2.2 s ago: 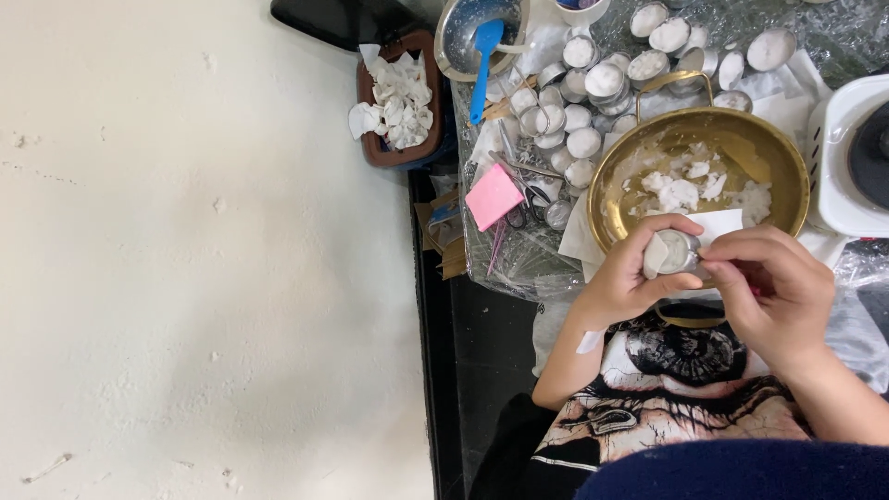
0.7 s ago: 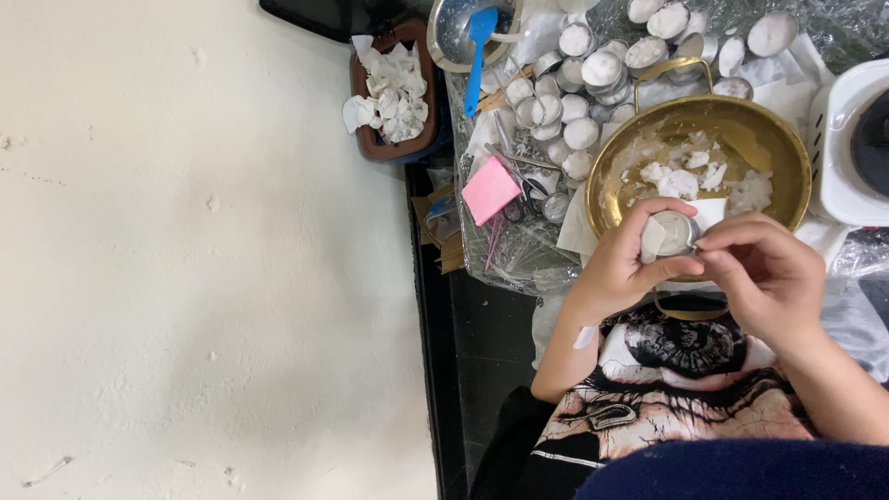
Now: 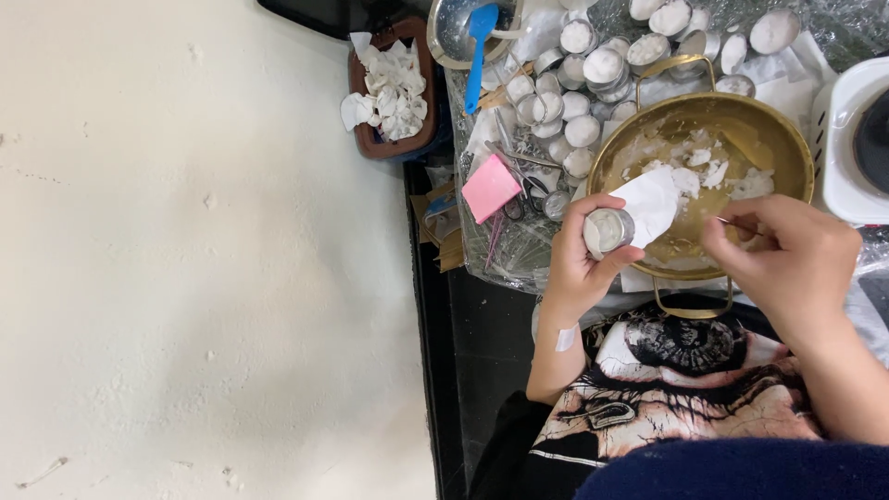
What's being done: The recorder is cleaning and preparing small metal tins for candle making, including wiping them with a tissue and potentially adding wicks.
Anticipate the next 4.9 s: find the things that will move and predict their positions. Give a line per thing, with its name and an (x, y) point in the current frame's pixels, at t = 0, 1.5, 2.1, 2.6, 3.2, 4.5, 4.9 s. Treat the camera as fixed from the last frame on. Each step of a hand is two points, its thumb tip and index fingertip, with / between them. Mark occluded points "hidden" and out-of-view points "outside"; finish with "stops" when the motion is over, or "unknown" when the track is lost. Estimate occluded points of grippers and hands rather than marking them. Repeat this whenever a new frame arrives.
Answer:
small round metal tin: (608, 231) (658, 228) (668, 242) (676, 247) (675, 254) (680, 257) (677, 248)
white tissue sheet: (645, 203) (667, 193) (656, 187) (660, 190) (673, 195) (684, 202) (685, 202)
thin metal pick with red handle: (728, 222) (686, 235) (697, 238) (700, 241) (701, 247) (704, 252) (717, 225)
left hand: (641, 252)/(613, 208) (665, 244)/(644, 208) (674, 250)/(654, 219) (686, 255)/(664, 221) (685, 260)/(669, 226) (685, 261)/(675, 231) (682, 254)/(672, 222)
right hand: (718, 220)/(732, 222) (695, 238)/(698, 233) (706, 240)/(709, 232) (712, 242)/(711, 242) (711, 248)/(711, 244) (717, 254)/(718, 245) (719, 237)/(725, 226)

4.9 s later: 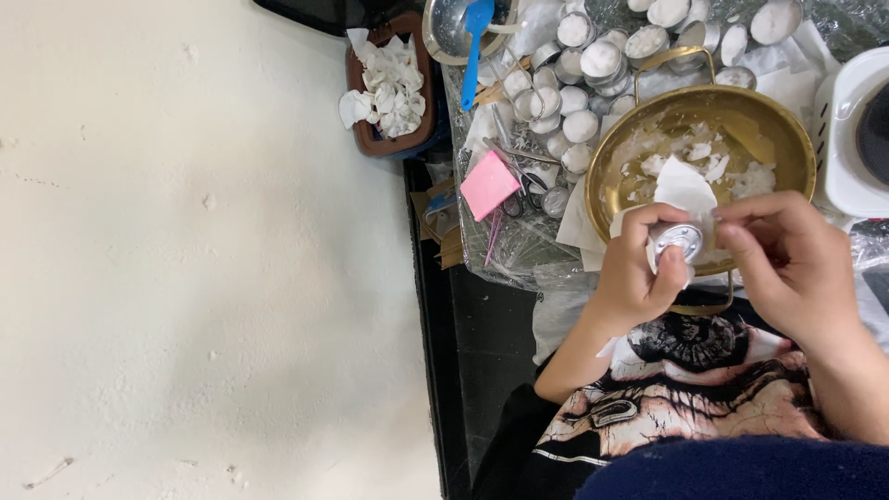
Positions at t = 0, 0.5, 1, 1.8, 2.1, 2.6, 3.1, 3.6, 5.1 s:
small round metal tin: (676, 242) (666, 240) (667, 238) (704, 238) (715, 243) (716, 250) (702, 245) (676, 246) (677, 256)
white tissue sheet: (683, 194) (684, 189) (664, 186) (684, 186) (683, 190) (679, 202) (672, 198) (705, 216) (709, 231)
thin metal pick with red handle: (717, 218) (744, 207) (742, 237) (755, 222) (759, 217) (749, 221) (733, 238) (715, 257) (702, 272)
left hand: (681, 248)/(671, 215) (674, 259)/(660, 215) (670, 250)/(676, 225) (674, 250)/(689, 217) (693, 261)/(697, 215) (705, 278)/(704, 223) (710, 268)/(693, 222) (676, 254)/(679, 231) (691, 274)/(679, 241)
right hand: (719, 230)/(725, 218) (731, 204)/(735, 195) (728, 238)/(746, 207) (737, 243)/(738, 228) (746, 233)/(740, 233) (746, 233)/(729, 238) (732, 229)/(701, 231) (737, 256)/(736, 247) (718, 272)/(717, 261)

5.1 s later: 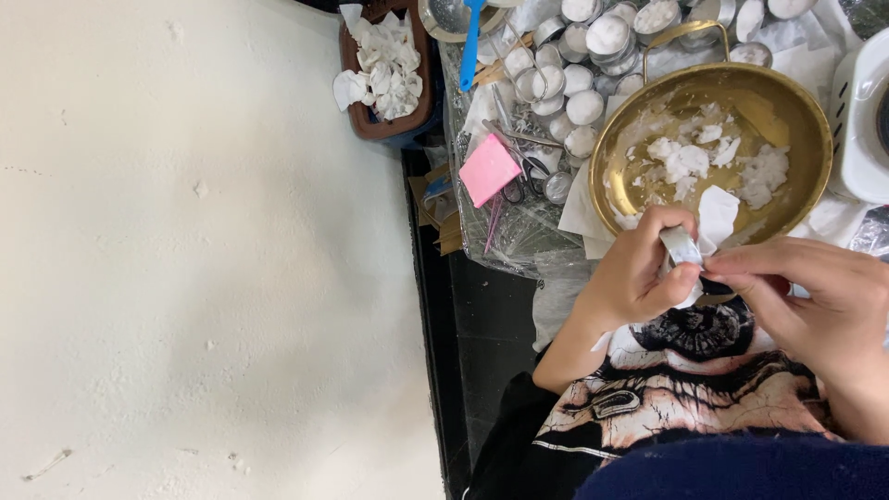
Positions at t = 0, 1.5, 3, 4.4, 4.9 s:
small round metal tin: (681, 249) (665, 245) (650, 236) (670, 260) (679, 272)
white tissue sheet: (714, 222) (699, 226) (673, 261) (688, 236) (692, 219)
thin metal pick with red handle: (707, 265) (808, 200) (753, 199) (707, 253) (701, 259)
left hand: (695, 267)/(683, 233) (682, 272)/(674, 233) (615, 207)/(677, 230) (660, 285)/(667, 230) (670, 285)/(685, 241)
right hand: (723, 265)/(722, 254) (785, 190)/(803, 184) (728, 214)/(757, 215) (726, 262)/(726, 237) (714, 264)/(725, 250)

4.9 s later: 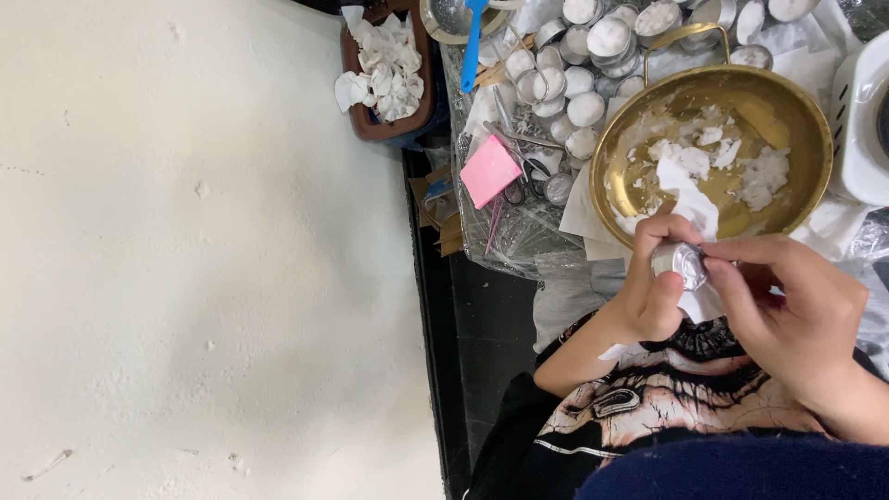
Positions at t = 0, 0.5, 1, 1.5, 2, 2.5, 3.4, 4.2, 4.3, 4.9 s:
white tissue sheet: (693, 212) (675, 203) (675, 207) (688, 208) (683, 211) (681, 210) (692, 211) stops
thin metal pick with red handle: (702, 253) (701, 252) (697, 261) (708, 268) (692, 269) (701, 266) (695, 267) (715, 268) (715, 264) (698, 269)
left hand: (670, 278)/(686, 235) (680, 278)/(693, 230) (682, 283)/(693, 233) (682, 287)/(702, 239) (686, 290)/(700, 240) (683, 293)/(701, 239) (653, 283)/(705, 236) (646, 269)/(720, 246) (640, 265)/(715, 241) (651, 270)/(720, 239)
right hand: (715, 257)/(726, 243) (730, 252)/(723, 248) (716, 258)/(714, 249) (711, 267)/(715, 256) (705, 264)/(711, 255) (713, 263)/(718, 254) (710, 265)/(710, 255) (718, 279)/(721, 265) (726, 268)/(731, 254) (711, 265)/(718, 254)

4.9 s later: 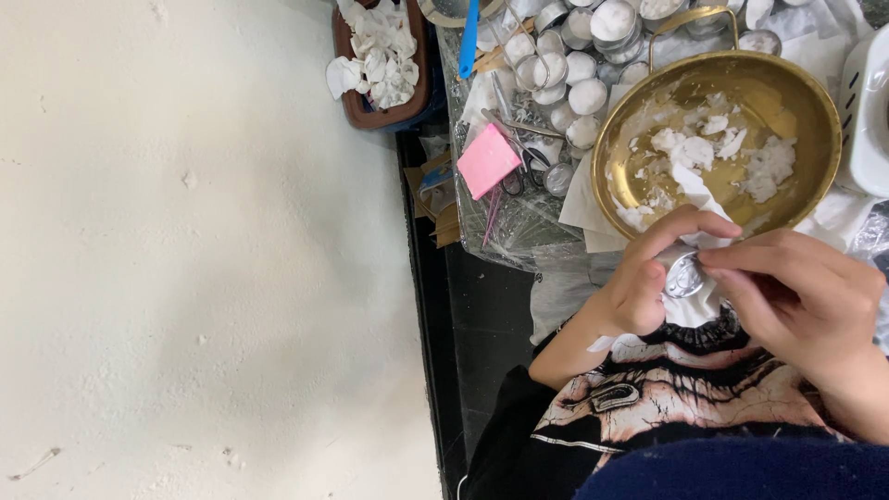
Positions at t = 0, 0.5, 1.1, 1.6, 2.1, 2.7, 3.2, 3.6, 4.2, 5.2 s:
small round metal tin: (681, 272) (675, 275) (674, 267) (661, 257) (638, 249) (642, 240) (674, 226) (674, 225) (675, 227) (695, 253)
white tissue sheet: (697, 199) (709, 204) (713, 205) (681, 234) (655, 222) (640, 200) (636, 174) (636, 184) (635, 180) (664, 190)
thin metal pick with red handle: (700, 262) (686, 277) (677, 284) (733, 221) (727, 191) (737, 196) (731, 243) (741, 217) (755, 177) hidden
left hand: (653, 264)/(723, 232) (654, 262)/(721, 242) (644, 257)/(717, 231) (620, 249)/(690, 213) (601, 246)/(657, 203) (625, 254)/(636, 201) (689, 261)/(652, 191) (688, 255)/(664, 206) (689, 259)/(651, 204) (697, 283)/(695, 228)
right hand: (714, 259)/(720, 247) (708, 272)/(708, 260) (696, 282)/(695, 269) (745, 215)/(757, 214) (725, 199)/(734, 196) (750, 217)/(734, 158) (750, 240)/(763, 214) (768, 207)/(741, 156) (744, 205)/(762, 178) (744, 247)/(734, 237)

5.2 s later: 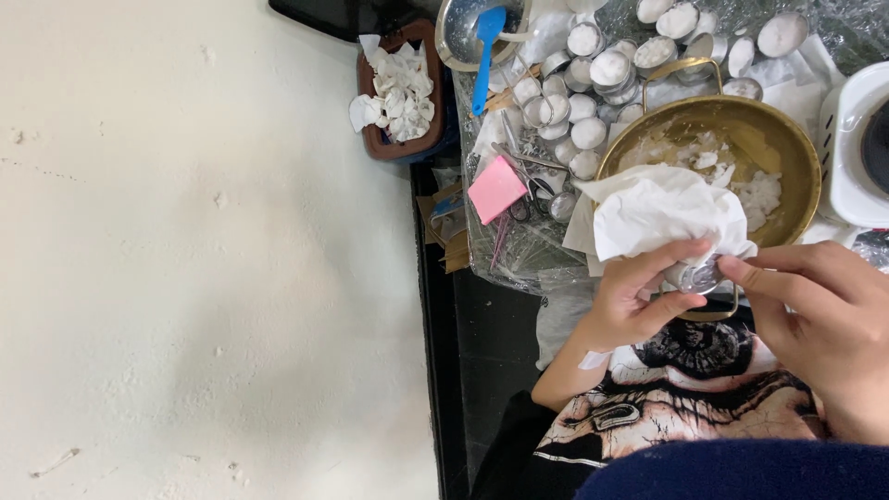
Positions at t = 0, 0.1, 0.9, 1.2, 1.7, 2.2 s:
thin metal pick with red handle: hidden hidden (757, 253) (737, 248) (726, 253) (729, 257)
left hand: (698, 301)/(696, 249) (699, 301)/(697, 248) (684, 294)/(689, 233) (676, 286)/(685, 229) (687, 286)/(688, 227) (716, 300)/(695, 233)
right hand: (742, 268)/(732, 258) (745, 267)/(735, 259) (770, 251)/(782, 257) (758, 261)/(767, 237) (740, 263)/(743, 242) (735, 268)/(743, 241)

